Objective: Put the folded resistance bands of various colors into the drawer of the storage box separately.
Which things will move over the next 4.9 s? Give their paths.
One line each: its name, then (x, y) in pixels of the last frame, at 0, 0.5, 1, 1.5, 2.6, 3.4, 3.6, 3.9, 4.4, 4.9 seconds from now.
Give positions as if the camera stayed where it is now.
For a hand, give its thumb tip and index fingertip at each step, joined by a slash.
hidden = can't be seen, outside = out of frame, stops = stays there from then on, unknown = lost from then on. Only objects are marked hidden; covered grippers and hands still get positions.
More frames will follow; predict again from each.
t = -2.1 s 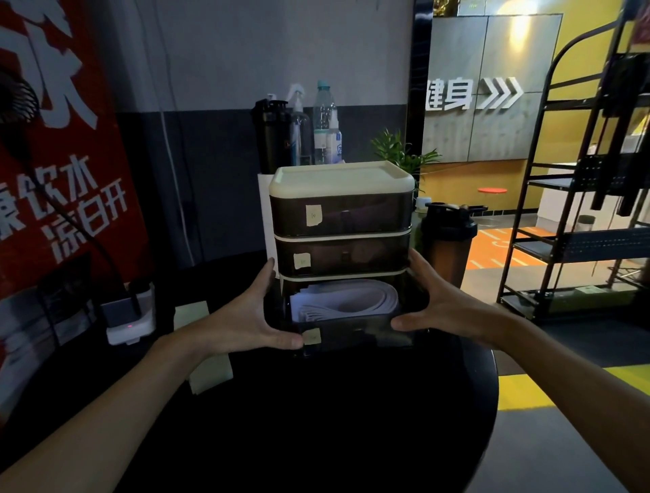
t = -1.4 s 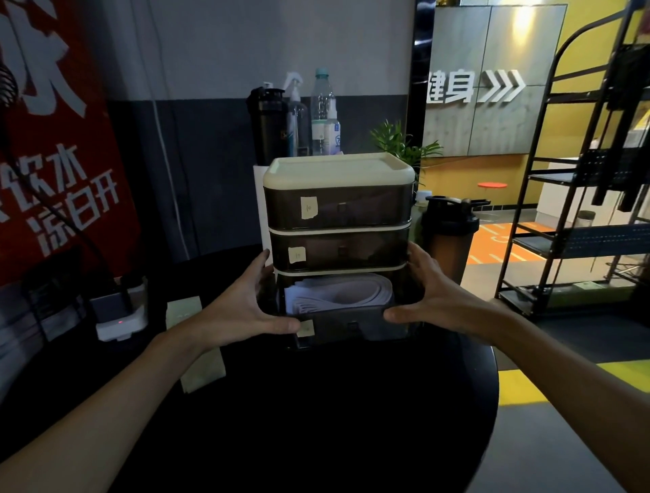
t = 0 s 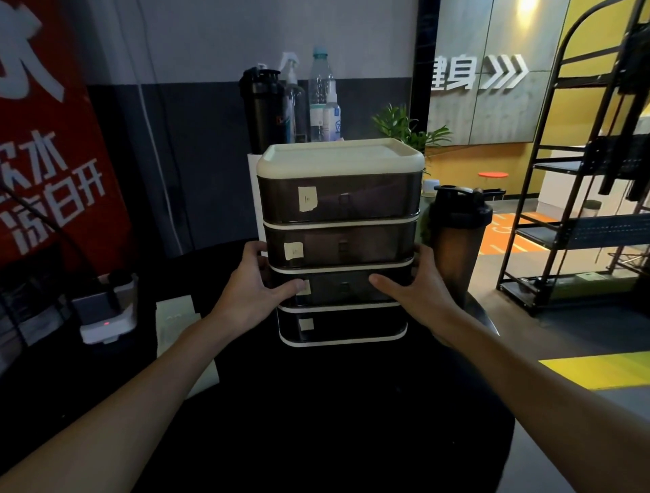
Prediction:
folded green resistance bands: (186, 344) (186, 344) (178, 349) (183, 348) (161, 346) (225, 371) (307, 400) (333, 414) (318, 418) (331, 423)
left hand: (302, 284)/(276, 249) (257, 288)/(251, 263) (177, 315)/(177, 299) (197, 324)/(187, 294) (163, 327)/(147, 298) (207, 398)/(182, 319) (287, 440)/(270, 343) (313, 459)/(295, 356) (320, 469)/(304, 358) (317, 447)/(311, 384)
right hand: (367, 274)/(401, 243) (365, 292)/(395, 265) (185, 359)/(214, 333) (181, 352)/(204, 342) (127, 357)/(173, 349) (249, 394)/(249, 351) (334, 424)/(325, 380) (357, 437)/(347, 387) (315, 447)/(313, 384) (356, 461)/(337, 366)

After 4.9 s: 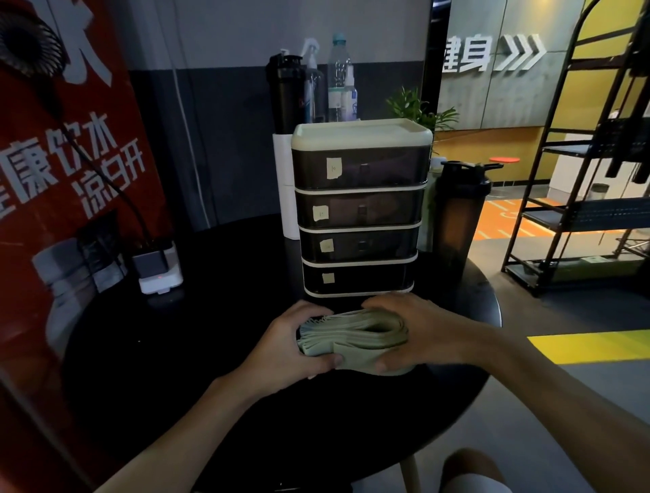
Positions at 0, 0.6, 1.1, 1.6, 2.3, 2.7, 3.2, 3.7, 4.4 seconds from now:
folded green resistance bands: (353, 341) (355, 335) (354, 337) (352, 327) (355, 328) (360, 344) (359, 346) (362, 346) (373, 351)
left hand: (342, 360)/(336, 316) (344, 367)/(329, 299) (338, 358)/(327, 309) (333, 350)/(322, 298) (338, 337)/(325, 310) (349, 337)/(329, 320) (344, 333)/(331, 317) (343, 331)/(339, 310) (314, 284)/(305, 259)
right hand: (373, 366)/(357, 304) (375, 360)/(381, 292) (376, 363)/(383, 294) (372, 348)/(379, 312) (376, 329)/(392, 294) (393, 319)/(397, 329) (391, 318)/(398, 328) (399, 320)/(399, 330) (409, 272)/(417, 257)

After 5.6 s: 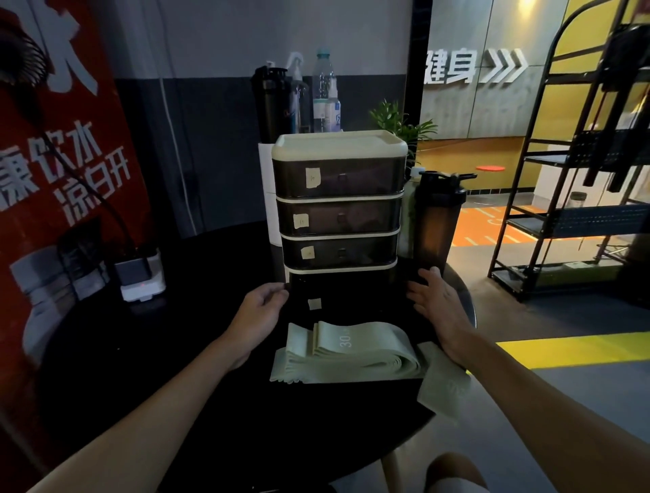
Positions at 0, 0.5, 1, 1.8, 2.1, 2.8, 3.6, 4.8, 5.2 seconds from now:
folded green resistance bands: (353, 356) (334, 346) (345, 354) (355, 354) (348, 353) (351, 353) (347, 356) (336, 366) (334, 359)
left hand: (284, 291)/(296, 289) (430, 392)/(437, 374) (439, 418)/(439, 416) (354, 318)/(349, 310) (339, 320)/(334, 314) (326, 328)/(323, 314) (331, 345)/(318, 339) (322, 388)/(321, 339) (317, 378)/(317, 336)
right hand: (431, 268)/(419, 268) (447, 279)/(429, 284) (444, 286)/(428, 293) (376, 326)/(371, 320) (366, 322)/(361, 325) (351, 341)/(347, 324) (340, 357)/(349, 341) (358, 387)/(346, 332) (354, 371)/(355, 337)

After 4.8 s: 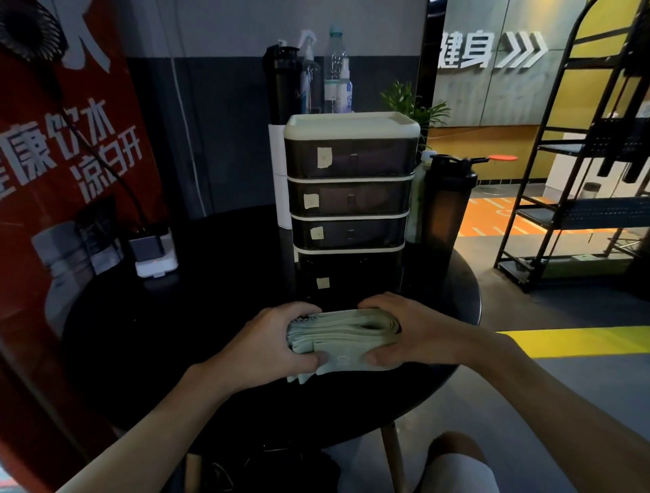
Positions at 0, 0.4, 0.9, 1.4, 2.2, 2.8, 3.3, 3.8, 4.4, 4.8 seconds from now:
folded green resistance bands: (343, 341) (343, 332) (359, 239) (356, 251) (357, 256) (359, 261) (350, 252) (350, 252) (350, 252) hidden
smoky translucent drawer: (350, 278) (350, 278) (350, 278) (350, 278) (350, 278) (354, 285) (351, 287) (349, 284) (347, 274) (236, 240)
left hand: (329, 359)/(329, 314) (325, 350)/(325, 311) (341, 256)/(343, 228) (338, 269)/(339, 243) (341, 278)/(342, 252) (340, 270)/(335, 259) (319, 298)/(304, 245) (320, 283)/(297, 244) (320, 266)/(297, 233) (322, 260)/(299, 227)
right hand: (364, 360)/(353, 309) (361, 345)/(362, 313) (371, 254)/(373, 232) (368, 264)/(371, 241) (367, 268)/(375, 247) (381, 290)/(398, 241) (380, 285)/(399, 233) (376, 274)/(400, 233) (367, 259)/(394, 234) (367, 256)/(393, 235)

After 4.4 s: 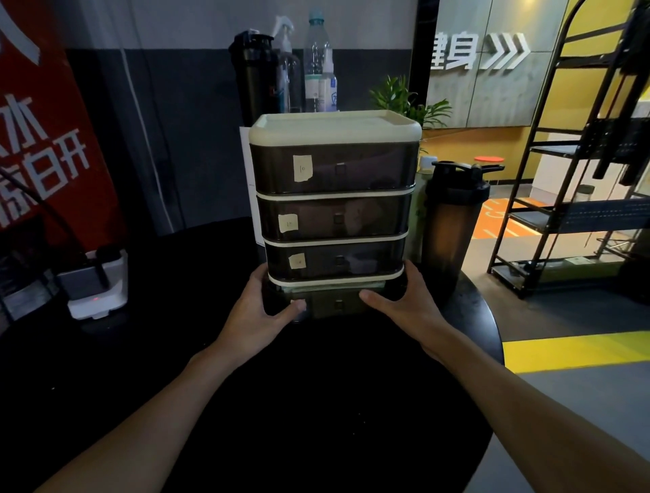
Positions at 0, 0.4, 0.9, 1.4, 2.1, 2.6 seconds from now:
four-tier storage box with cream frame: (334, 215) (334, 216) (262, 222) (182, 217) (183, 200) (186, 197)
smoky translucent drawer: (336, 303) (202, 266) stops
left hand: (302, 301)/(273, 259) (304, 293)/(275, 252) (241, 309)/(207, 264) (168, 297)/(131, 269) (165, 282)/(136, 247) (169, 278)/(135, 246)
right hand: (360, 293)/(391, 256) (360, 286)/(390, 258) (297, 293)/(327, 265) (232, 285)/(258, 257) (224, 261)/(246, 235) (226, 260)/(251, 237)

